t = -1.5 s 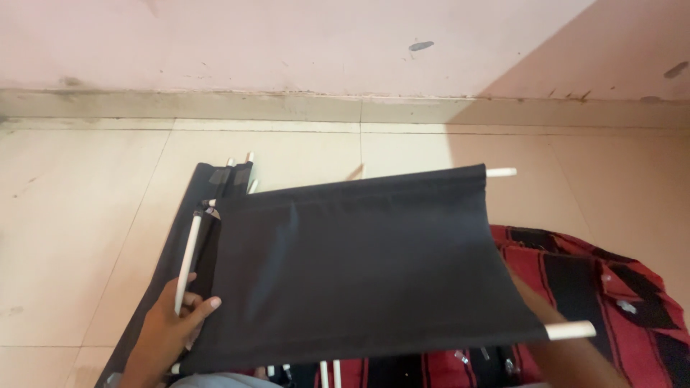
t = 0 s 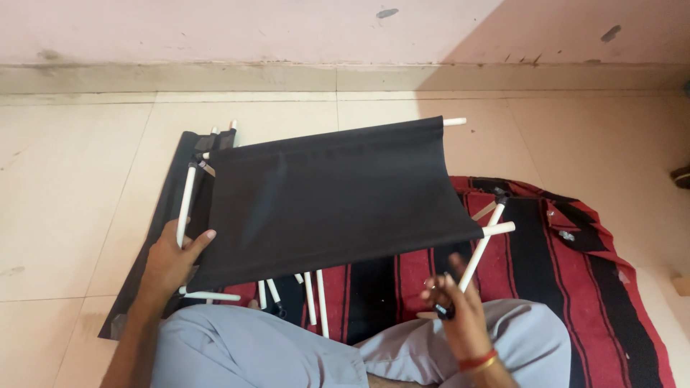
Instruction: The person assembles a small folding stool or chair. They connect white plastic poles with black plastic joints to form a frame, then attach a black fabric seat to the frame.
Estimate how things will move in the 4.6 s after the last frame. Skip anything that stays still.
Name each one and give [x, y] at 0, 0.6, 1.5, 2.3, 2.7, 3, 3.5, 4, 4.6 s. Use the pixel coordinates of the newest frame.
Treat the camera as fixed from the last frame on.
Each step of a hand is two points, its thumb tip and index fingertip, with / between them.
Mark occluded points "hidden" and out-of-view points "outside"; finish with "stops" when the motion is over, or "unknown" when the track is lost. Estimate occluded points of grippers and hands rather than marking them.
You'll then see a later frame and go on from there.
white pole assembly with black joints: [477, 257] [527, 191] [506, 188] [499, 191] [499, 193] [500, 192] [503, 197] [505, 199] [499, 191]
right hand: [450, 280]/[455, 260] [544, 232]/[532, 211] [526, 240]/[515, 216] [522, 238]/[506, 214] [521, 237]/[508, 216] [522, 239]/[510, 218] [527, 245]/[513, 224] [529, 242]/[511, 224] [520, 241]/[509, 219]

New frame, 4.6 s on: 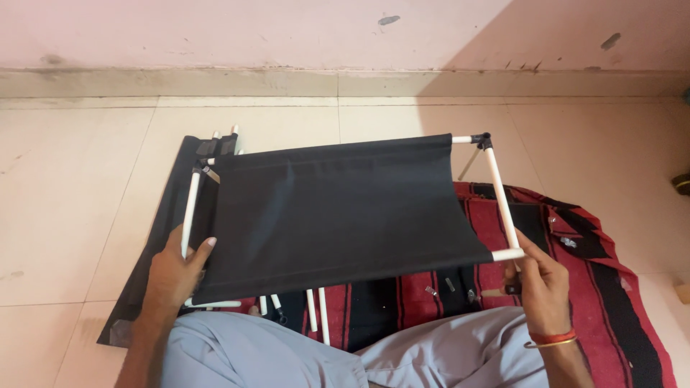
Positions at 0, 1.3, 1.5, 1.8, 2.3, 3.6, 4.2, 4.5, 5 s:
black fabric seat on white pole frame: [336, 216] [327, 218] [325, 224] [324, 224] [323, 222] stops
white pole assembly with black joints: [502, 200] [482, 217] [480, 216] [480, 217] [478, 217] [473, 222] [475, 223] [476, 225] [480, 218]
left hand: [212, 242]/[192, 229] [495, 293]/[479, 249] [489, 293]/[478, 272] [490, 295]/[475, 281] [485, 291]/[474, 279] [373, 235]/[369, 211] [208, 169]/[199, 154] [212, 170]/[198, 154] [167, 217]/[195, 221]
right hand: [525, 252]/[512, 229] [496, 254]/[489, 237] [496, 253]/[489, 239] [495, 253]/[488, 239] [490, 250]/[482, 236] [463, 176]/[470, 161] [462, 164]/[451, 163] [460, 167]/[452, 160] [503, 231]/[477, 222]

